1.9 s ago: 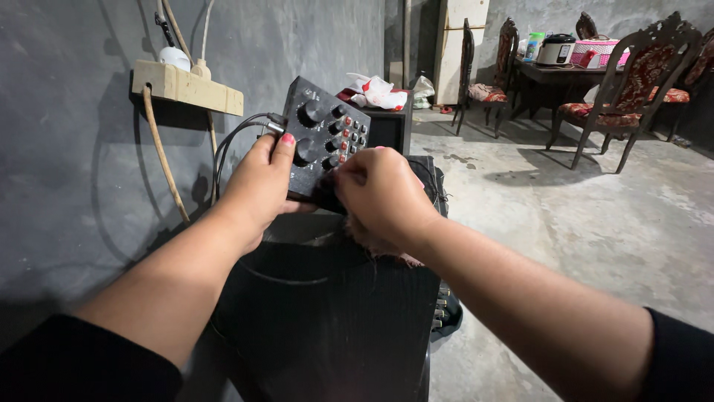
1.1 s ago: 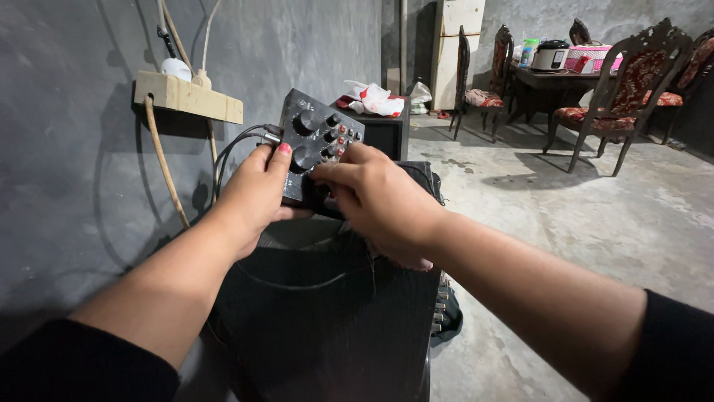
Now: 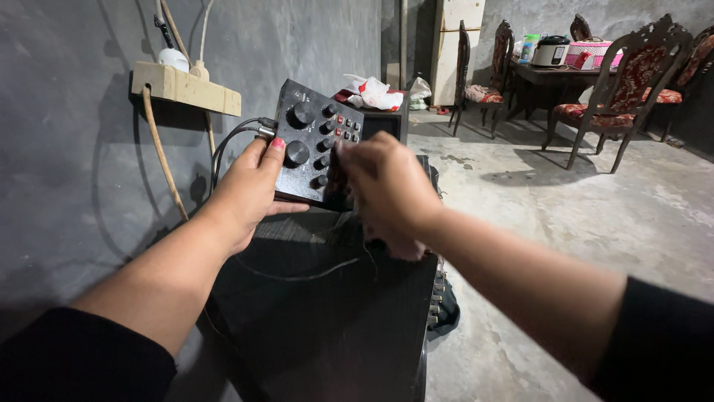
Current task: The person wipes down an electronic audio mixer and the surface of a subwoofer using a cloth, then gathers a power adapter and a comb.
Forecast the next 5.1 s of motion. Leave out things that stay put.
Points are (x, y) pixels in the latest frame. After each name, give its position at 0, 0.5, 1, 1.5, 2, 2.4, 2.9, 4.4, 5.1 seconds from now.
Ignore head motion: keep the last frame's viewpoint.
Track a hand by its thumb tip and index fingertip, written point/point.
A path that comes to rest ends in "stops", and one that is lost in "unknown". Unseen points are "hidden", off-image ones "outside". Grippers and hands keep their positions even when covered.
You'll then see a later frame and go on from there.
black audio mixer: (317, 145) (306, 151) stops
dusty pink cloth: (390, 232) (402, 199) (381, 226) (378, 199) (374, 179) (380, 178) (379, 197) (365, 220) (376, 210)
left hand: (279, 143)/(296, 149) (258, 155)/(278, 150) (258, 158)/(276, 153) (262, 158)/(280, 154) (261, 159)/(281, 157) (257, 159)/(279, 156) (259, 160)/(277, 157) (260, 158)/(282, 156) (261, 158)/(284, 158)
right hand: (340, 157)/(342, 157) (391, 124)/(388, 124) (343, 183)/(342, 178) (319, 128)/(305, 119) (354, 100)/(347, 90) (376, 87)/(372, 99) (338, 117)/(324, 113) (322, 158)/(319, 151) (321, 166)/(316, 159)

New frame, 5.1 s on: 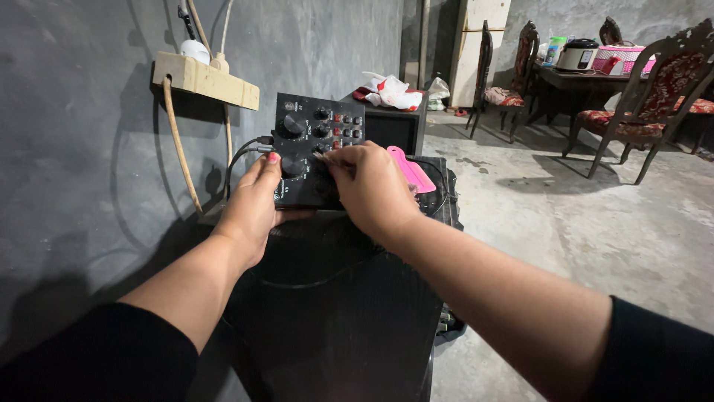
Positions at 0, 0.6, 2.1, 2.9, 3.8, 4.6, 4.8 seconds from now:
black audio mixer: (319, 152) (318, 154) (301, 129) (328, 161) (326, 158) (339, 157) (342, 157)
dusty pink cloth: (385, 212) (401, 201) (366, 204) (398, 195) (415, 181) (399, 205) (401, 218)
left hand: (273, 154)/(296, 154) (274, 156)/(296, 156) (256, 148)/(278, 142) (277, 121)/(308, 155) (285, 148)/(312, 153) (307, 150)/(333, 144) (304, 140)/(330, 148)
right hand: (332, 165)/(328, 157) (331, 185)/(319, 179) (372, 117)/(361, 93) (389, 96)/(369, 81) (444, 101)/(457, 74) (425, 118)/(418, 96) (406, 128)/(394, 112)

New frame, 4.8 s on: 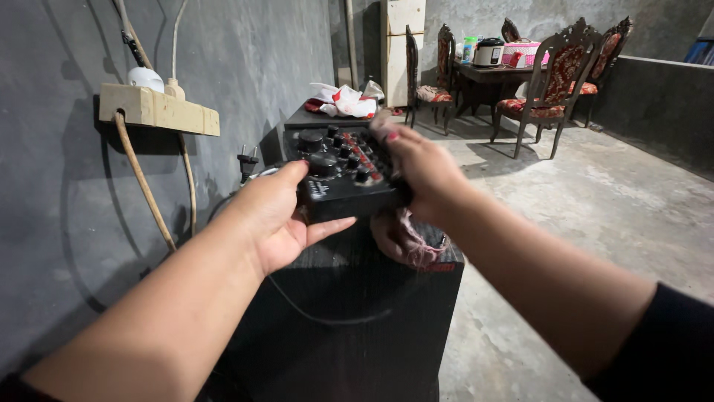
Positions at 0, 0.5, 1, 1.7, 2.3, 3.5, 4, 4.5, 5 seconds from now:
black audio mixer: (344, 173) (319, 172) (318, 196) (263, 149) (229, 151) (342, 158) (353, 160) (350, 156) (267, 109)
dusty pink cloth: (406, 223) (403, 197) (385, 238) (374, 205) (290, 223) (456, 221) (433, 235) (420, 230) (418, 220)
pink comb: (388, 177) (388, 177) (388, 177) (388, 177) (388, 177) (397, 195) (374, 216) (348, 222) (260, 176)
white power adapter with cable: hidden hidden hidden (273, 189) (273, 189) (258, 182) (250, 184) (244, 182) (232, 192)
left hand: (303, 160)/(328, 165) (326, 188)/(306, 164) (306, 163)/(300, 168) (215, 156)/(230, 152) (174, 157)/(187, 151) (312, 159)/(330, 163) (327, 161)/(342, 169) (317, 157)/(349, 158) (225, 109)/(252, 111)
right hand: (399, 135)/(381, 119) (387, 110)/(396, 100) (294, 166)/(289, 157) (408, 203)/(387, 191) (313, 235)/(287, 215) (399, 190)/(418, 202) (370, 211)/(382, 221) (384, 201)/(372, 203) (389, 181)/(378, 181)

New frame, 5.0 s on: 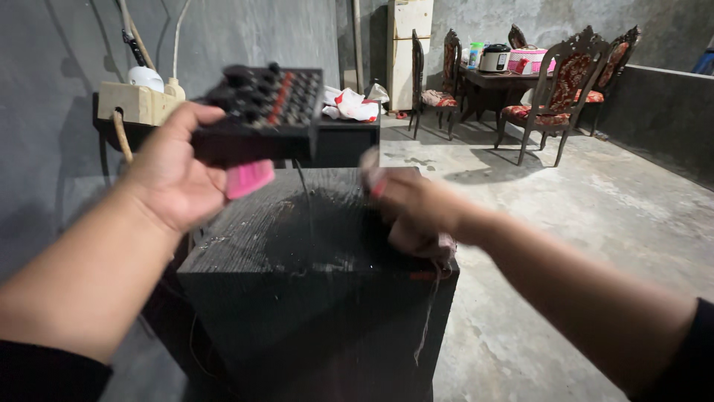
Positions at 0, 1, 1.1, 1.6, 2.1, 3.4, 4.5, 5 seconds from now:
black audio mixer: (259, 112) (164, 80) (170, 87) (182, 95) (183, 106) (182, 108) (175, 101) (167, 100)
dusty pink cloth: (411, 223) (364, 207) (393, 183) (336, 230) (397, 174) (370, 212) (382, 196) (294, 189)
pink comb: (248, 179) (138, 147) (144, 154) (156, 161) (154, 171) (156, 176) (147, 171) (133, 171)
white power adapter with cable: (224, 194) (199, 214) (200, 216) (202, 219) (203, 228) (199, 227) (207, 226) (199, 234)
left hand: (216, 111)/(244, 114) (101, 65)/(139, 68) (110, 72)/(147, 78) (118, 85)/(154, 87) (117, 98)/(150, 101) (119, 101)/(150, 94) (118, 93)/(149, 93) (92, 88)/(132, 89)
right hand: (381, 184)/(371, 184) (417, 255)/(355, 210) (426, 215)/(392, 198) (357, 263)/(331, 230) (382, 181)/(375, 168) (384, 248)/(360, 218) (397, 235)/(367, 200) (281, 212)/(270, 185)

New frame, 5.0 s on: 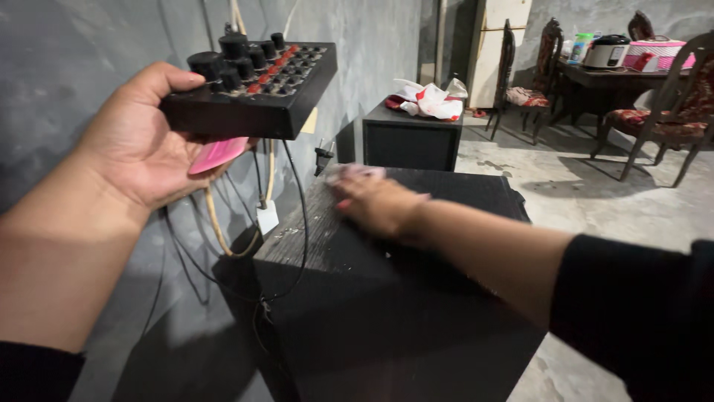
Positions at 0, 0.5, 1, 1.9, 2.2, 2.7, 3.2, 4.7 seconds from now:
black audio mixer: (254, 89) (255, 87) (252, 82) (258, 85) (265, 86) (263, 86) (245, 84) (273, 118)
dusty pink cloth: (359, 184) (387, 175) (341, 197) (341, 174) (302, 233) (349, 192) (345, 171) (322, 209)
pink comb: (219, 153) (221, 156) (217, 150) (226, 153) (228, 152) (226, 151) (210, 152) (243, 181)
white power adapter with cable: (267, 218) (269, 212) (272, 203) (267, 209) (233, 239) (287, 199) (280, 199) (225, 259)
left hand: (195, 75)/(227, 77) (194, 75)/(231, 83) (195, 72)/(226, 77) (202, 72)/(231, 81) (208, 74)/(240, 78) (201, 73)/(235, 75) (185, 71)/(219, 80) (228, 104)/(258, 111)
right hand: (343, 206)/(337, 177) (365, 175)/(368, 160) (323, 216)/(309, 190) (328, 194)/(320, 174) (293, 292)/(258, 258) (341, 221)/(307, 194) (354, 198)/(332, 180) (333, 241)/(310, 202)

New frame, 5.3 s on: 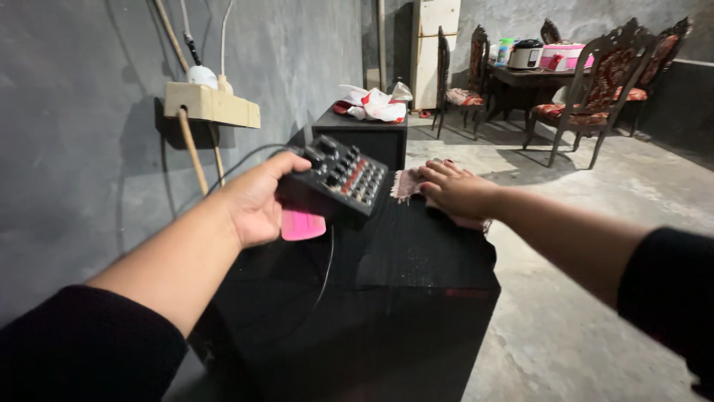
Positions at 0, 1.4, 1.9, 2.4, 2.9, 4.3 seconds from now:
black audio mixer: (335, 181) (359, 192) (366, 188) stops
dusty pink cloth: (430, 190) (430, 201) (430, 201) (430, 201) (430, 201) (449, 227)
pink comb: (302, 222) (155, 218) (146, 139) (146, 50) (229, 129) (308, 236)
white power adapter with cable: hidden (220, 310) (202, 277) (210, 256) (379, 101) (321, 223)
left hand: (307, 164)/(319, 170) (212, 217)/(225, 210) (203, 130)/(195, 145) (183, 11)/(190, 30) (227, 98)/(222, 92) (318, 218)/(281, 241)
right hand: (427, 191)/(423, 171) (327, 223)/(311, 164) (219, 250)/(218, 210) (218, 151)/(161, 193) (370, 120)/(361, 94) (438, 223)/(425, 199)

